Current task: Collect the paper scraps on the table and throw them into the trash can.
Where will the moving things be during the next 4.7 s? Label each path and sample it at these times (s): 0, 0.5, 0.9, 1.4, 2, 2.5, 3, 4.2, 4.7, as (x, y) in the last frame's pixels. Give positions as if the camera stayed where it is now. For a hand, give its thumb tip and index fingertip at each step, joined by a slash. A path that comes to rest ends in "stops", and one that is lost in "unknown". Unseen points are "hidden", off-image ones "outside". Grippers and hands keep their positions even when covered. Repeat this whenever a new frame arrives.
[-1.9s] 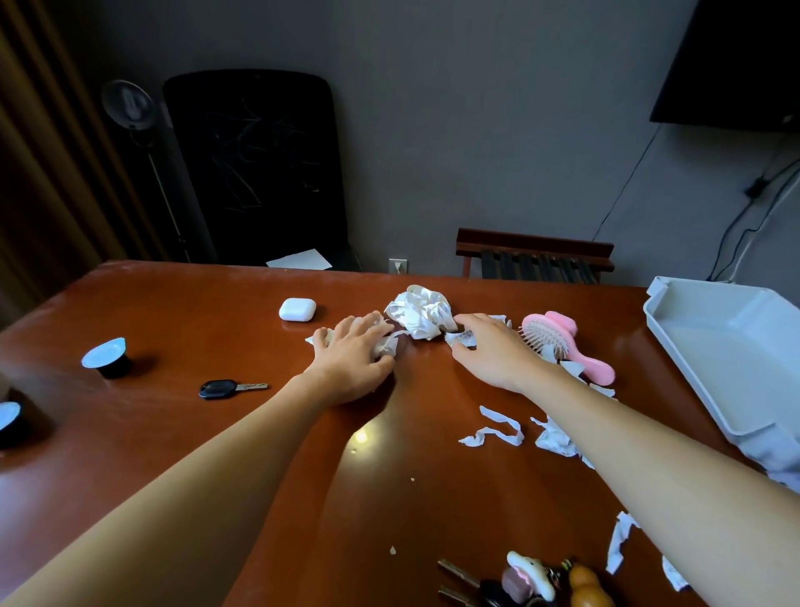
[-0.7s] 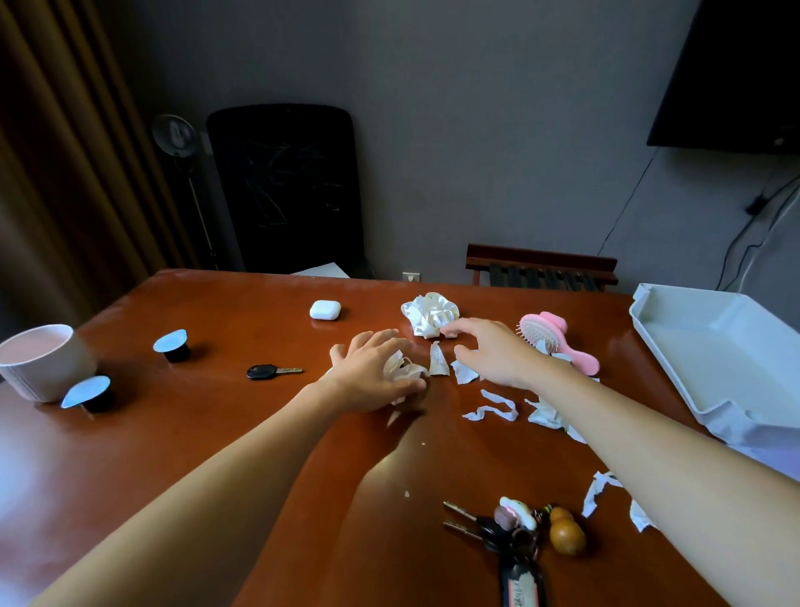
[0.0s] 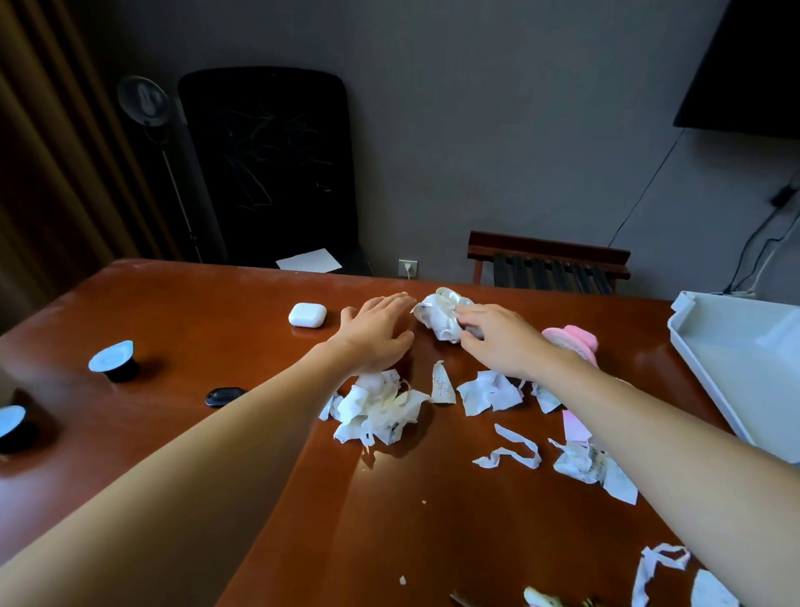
bunch of crumpled white paper scraps: (375, 408) (375, 408) (375, 408) (375, 408) (375, 408) (391, 420) (420, 403) (472, 406) (479, 410)
bunch of torn white paper scraps: (489, 393) (489, 393) (489, 393) (489, 393) (489, 393) (489, 393) (489, 393) (518, 393) (526, 404)
white satin scrunchie: (441, 313) (447, 315) (447, 314) (451, 316) (455, 319) (464, 321) stops
left hand: (413, 328)/(415, 297) (415, 342)/(423, 315) (414, 334)/(422, 303) (421, 335)/(429, 316) (446, 333)/(448, 298) (423, 369)/(430, 356) (449, 406)/(439, 367) (496, 421)/(507, 375) (482, 425)/(473, 407)
right hand: (463, 331)/(459, 333) (477, 340)/(462, 313) (460, 336)/(449, 301) (470, 331)/(470, 334) (463, 319)/(458, 313) (502, 384)/(481, 354) (549, 421)/(537, 384) (534, 410)/(511, 372) (535, 421)/(515, 381)

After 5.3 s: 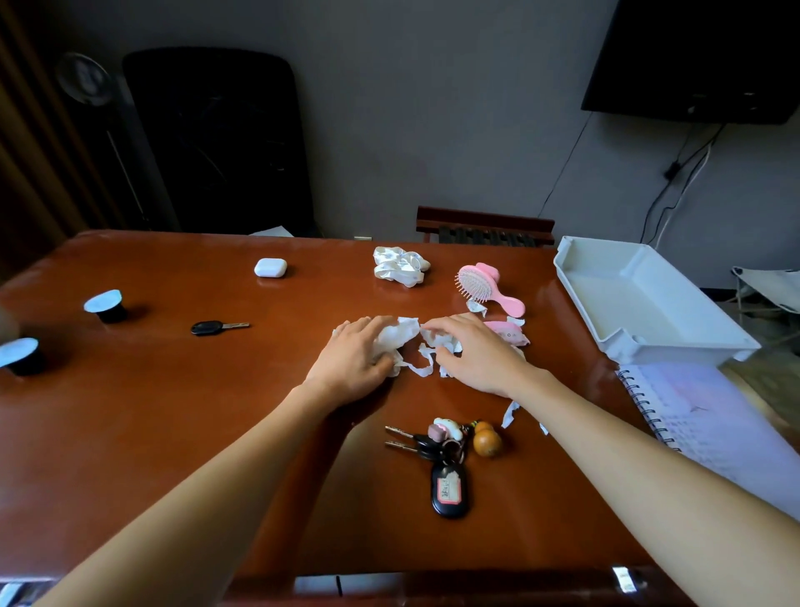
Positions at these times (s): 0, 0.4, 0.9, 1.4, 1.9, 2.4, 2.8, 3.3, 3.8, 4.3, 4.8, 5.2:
bunch of crumpled white paper scraps: (395, 337) (424, 341) (437, 339) (414, 334) (390, 342) (393, 353) (393, 349) (381, 344) (380, 345) (384, 349) (382, 348) (388, 355)
bunch of torn white paper scraps: (441, 342) (477, 356) (477, 356) (465, 344) (429, 349) (435, 364) (478, 358) (440, 360) (427, 343) (432, 347) (432, 355) (428, 359)
left hand: (390, 352)/(394, 322) (424, 352)/(426, 324) (442, 349)/(433, 322) (417, 337)/(412, 329) (390, 342)/(387, 342) (387, 353)/(403, 348) (391, 355)/(392, 353) (389, 340)/(380, 355) (377, 348)/(375, 347) (376, 349)/(380, 333) (378, 345)/(372, 337) (392, 346)/(379, 349)
right hand: (439, 347)/(424, 326) (484, 322)/(481, 306) (499, 316)/(500, 303) (466, 316)/(463, 298) (437, 334)/(430, 328) (455, 356)/(445, 344) (494, 362)/(496, 342) (423, 362)/(448, 325) (426, 351)/(430, 337) (436, 348)/(440, 325) (416, 360)/(418, 335) (418, 360)/(425, 351)

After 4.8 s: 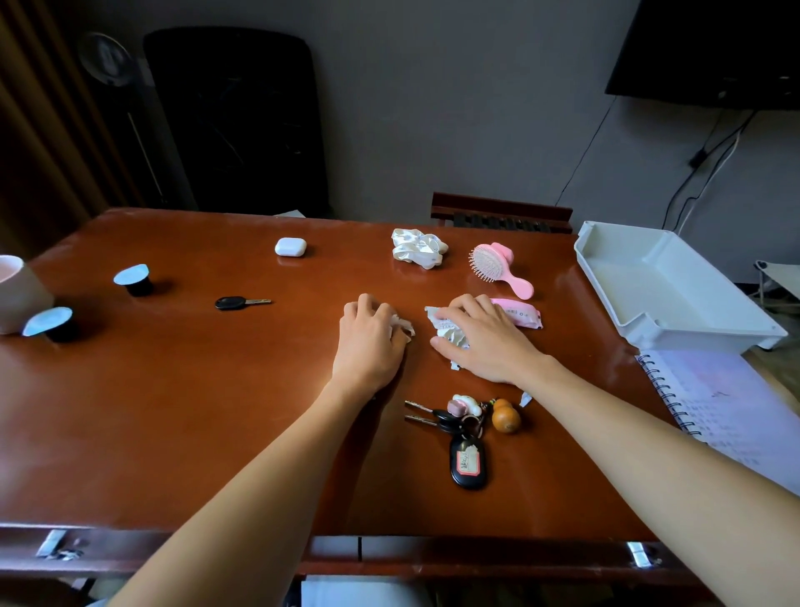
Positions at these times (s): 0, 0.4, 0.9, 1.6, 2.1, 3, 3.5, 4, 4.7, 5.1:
bunch of crumpled white paper scraps: (400, 327) (406, 334) (405, 329) (461, 322) (417, 337) (328, 360) (230, 366) (27, 415) outside outside
bunch of torn white paper scraps: (450, 334) (446, 338) (473, 328) (582, 355) (561, 405) (485, 358) (340, 357) (125, 408) outside outside
left hand: (397, 323)/(391, 315) (411, 323)/(397, 327) (410, 319)/(395, 331) (470, 309)/(458, 315) (426, 325)/(413, 330) (337, 352)/(323, 357) (232, 359)/(221, 371) (25, 406)/(22, 405) outside outside
right hand: (434, 338)/(436, 314) (436, 338)/(443, 330) (468, 321)/(468, 317) (572, 343)/(568, 342) (560, 393)/(539, 379) (482, 348)/(480, 342) (339, 344)/(342, 343) (124, 399)/(132, 392) outside outside

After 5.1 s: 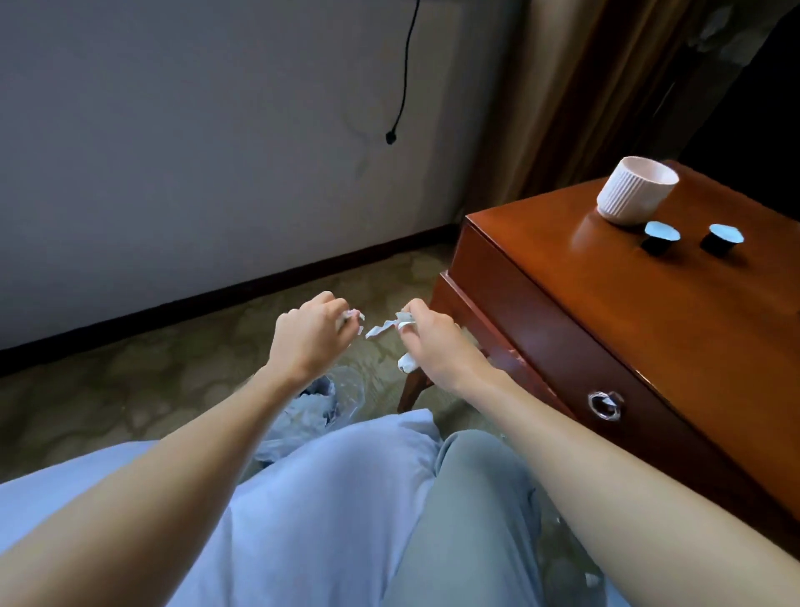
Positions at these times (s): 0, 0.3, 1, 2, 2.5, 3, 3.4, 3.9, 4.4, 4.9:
bunch of crumpled white paper scraps: (352, 319) (306, 344) (270, 382) (297, 417) stops
bunch of torn white paper scraps: (402, 328) (356, 349) (316, 379) (308, 416) stops
left hand: (352, 314)/(338, 331) (297, 336)/(285, 357) (265, 365)/(262, 388) (283, 374)/(278, 381) (271, 374)/(280, 380) (283, 380)/(275, 373) (274, 382)/(277, 375) (280, 380)/(282, 372) (289, 361)/(292, 352) (342, 348)/(347, 328)
right hand: (403, 323)/(404, 327) (348, 343)/(349, 344) (307, 373)/(306, 375) (287, 372)/(291, 370) (305, 365)/(294, 369) (309, 374)/(300, 371) (312, 381)/(300, 372) (307, 367)/(302, 365) (334, 356)/(326, 341) (399, 344)/(389, 323)

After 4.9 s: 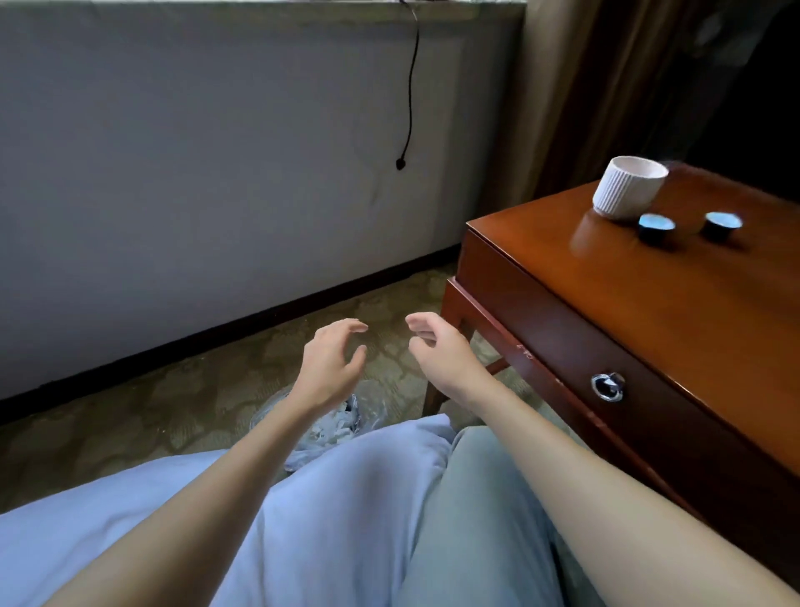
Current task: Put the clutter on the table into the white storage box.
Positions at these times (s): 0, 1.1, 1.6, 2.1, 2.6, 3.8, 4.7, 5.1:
black capsule with blue lid: (655, 228) (655, 228) (655, 228) (661, 223) (669, 225) (667, 225) (693, 245) (750, 264)
black capsule with blue lid: (720, 225) (720, 225) (720, 225) (720, 225) (713, 231) (704, 235) (751, 284) outside
left hand: (361, 348)/(366, 330) (678, 306)/(694, 286) (678, 251)/(709, 233) (687, 245)/(700, 230) (691, 245)/(702, 234) (684, 241)/(694, 230) (693, 249)/(712, 235) (777, 271)/(784, 253)
right hand: (413, 340)/(403, 321) outside/(785, 287) (789, 289)/(769, 258) (757, 252)/(765, 212) (745, 246)/(753, 215) (724, 249)/(717, 216) (751, 271)/(764, 260) outside

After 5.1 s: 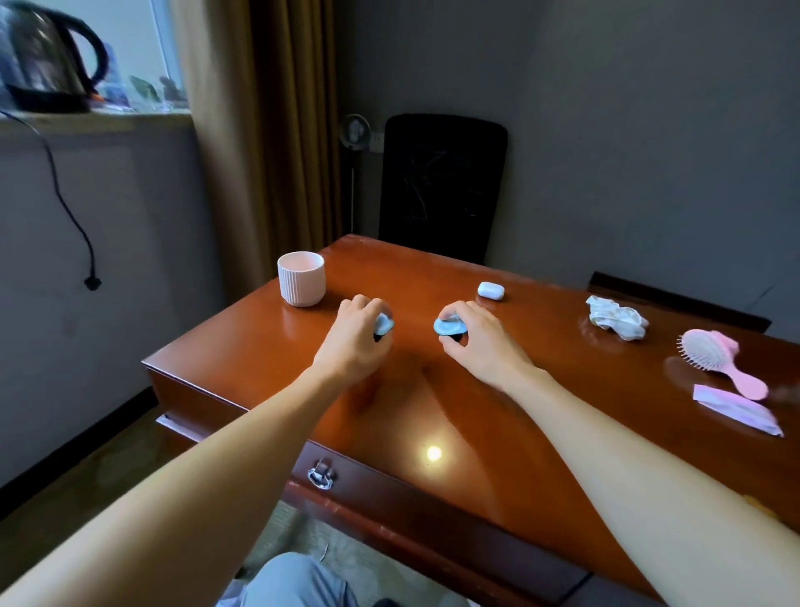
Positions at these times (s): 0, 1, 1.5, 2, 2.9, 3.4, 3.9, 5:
black capsule with blue lid: (381, 325) (658, 336) (785, 352) outside outside outside outside outside
black capsule with blue lid: (450, 328) (729, 348) outside outside outside outside outside outside
left hand: (391, 329)/(391, 315) (677, 344)/(676, 331) (796, 360)/outside outside outside outside outside (728, 404)/(721, 382)
right hand: (442, 336)/(441, 322) (710, 356)/(713, 338) outside outside outside outside outside (773, 428)/(752, 395)

